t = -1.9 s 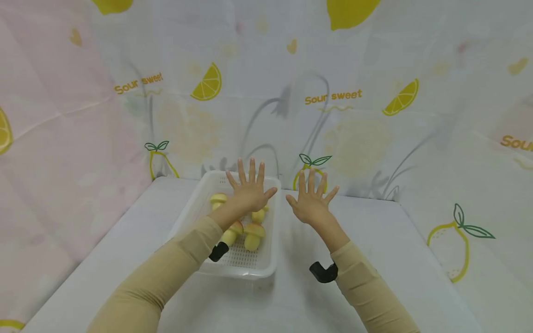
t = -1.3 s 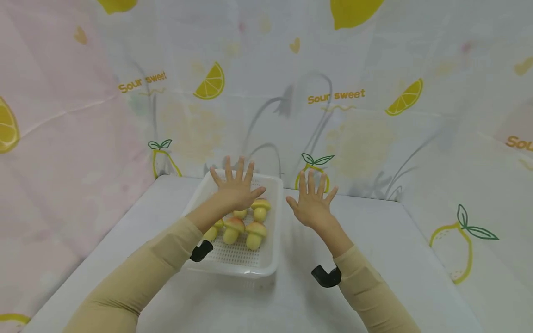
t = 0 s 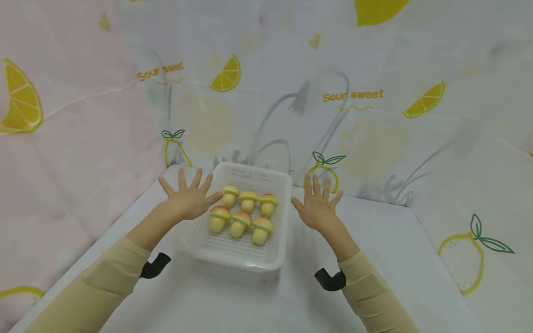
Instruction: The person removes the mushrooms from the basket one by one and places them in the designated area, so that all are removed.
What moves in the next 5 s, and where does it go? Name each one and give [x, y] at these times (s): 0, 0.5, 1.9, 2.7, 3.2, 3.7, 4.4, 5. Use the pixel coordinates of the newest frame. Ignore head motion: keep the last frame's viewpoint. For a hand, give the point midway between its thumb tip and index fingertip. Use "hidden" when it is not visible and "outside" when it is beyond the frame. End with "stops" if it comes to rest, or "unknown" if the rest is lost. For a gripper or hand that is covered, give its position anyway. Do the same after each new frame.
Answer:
left hand: [211, 183] [200, 196] [192, 203] stops
right hand: [296, 185] [294, 185] [265, 182] [252, 174] [247, 174] [251, 190] [252, 215] [252, 227]

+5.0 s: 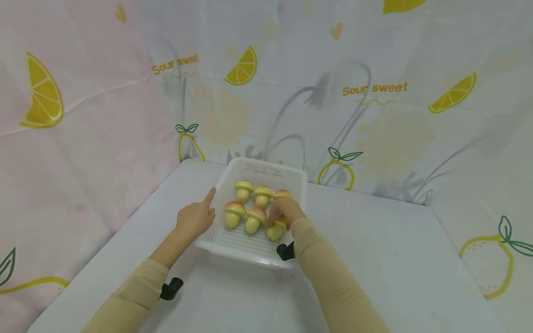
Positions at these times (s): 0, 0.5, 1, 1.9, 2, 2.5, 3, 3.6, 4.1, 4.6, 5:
yellow toy mushroom with reddish cap: [277, 228] [276, 214] [267, 177] [266, 162] [267, 162] [287, 165] [307, 167] [329, 173] [337, 183] [330, 196] [322, 206]
right hand: [267, 223] [268, 209] [261, 179] [255, 161] [256, 161] [274, 164] [295, 165] [318, 171] [324, 182] [319, 196] [312, 206]

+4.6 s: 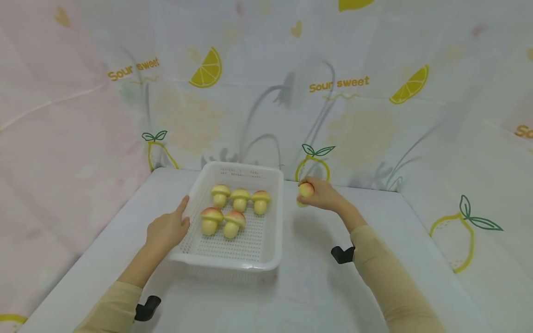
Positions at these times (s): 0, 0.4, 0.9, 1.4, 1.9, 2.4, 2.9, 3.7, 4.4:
yellow toy mushroom with reddish cap: [305, 192] [299, 203] [296, 210] stops
right hand: [295, 194] [290, 204] [287, 209] [286, 207] [285, 206] [286, 206] [289, 201] [290, 188] [274, 178]

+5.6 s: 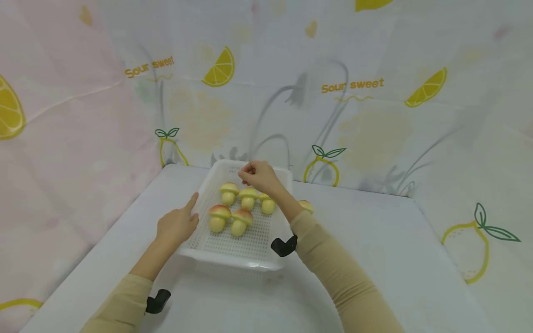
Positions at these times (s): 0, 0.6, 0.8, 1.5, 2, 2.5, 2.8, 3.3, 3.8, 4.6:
yellow toy mushroom with reddish cap: [241, 221] [241, 221] [241, 221] [241, 221] [239, 223] [239, 224] [241, 225] [237, 215] [230, 188] [228, 169]
right hand: [236, 175] [231, 186] [230, 191] [230, 214] [230, 219] [230, 221] [231, 223] [228, 214] [222, 190] [215, 171]

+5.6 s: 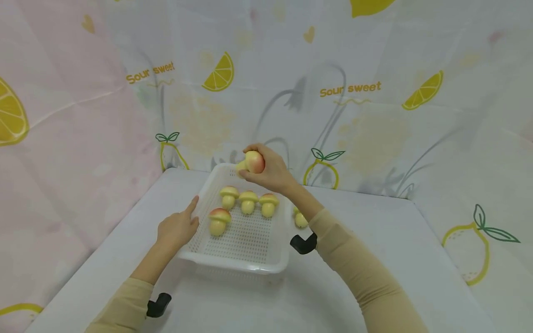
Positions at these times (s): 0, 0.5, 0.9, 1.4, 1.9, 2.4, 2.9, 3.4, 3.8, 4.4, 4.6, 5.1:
yellow toy mushroom with reddish cap: [252, 163] [278, 164] [294, 166] [312, 167] [323, 173] [333, 182] [335, 198] [330, 216] [328, 219] stops
right hand: [238, 163] [264, 164] [281, 164] [298, 167] [310, 174] [321, 183] [325, 199] [320, 213] [319, 217] [317, 216] stops

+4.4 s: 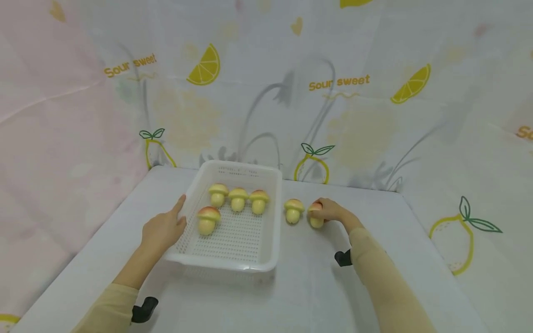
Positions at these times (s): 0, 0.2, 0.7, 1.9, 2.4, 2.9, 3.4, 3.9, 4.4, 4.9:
right hand: [308, 211] [307, 211] [307, 208] [288, 180] [264, 169] [248, 164] [227, 164] [212, 176] [203, 188] [201, 204]

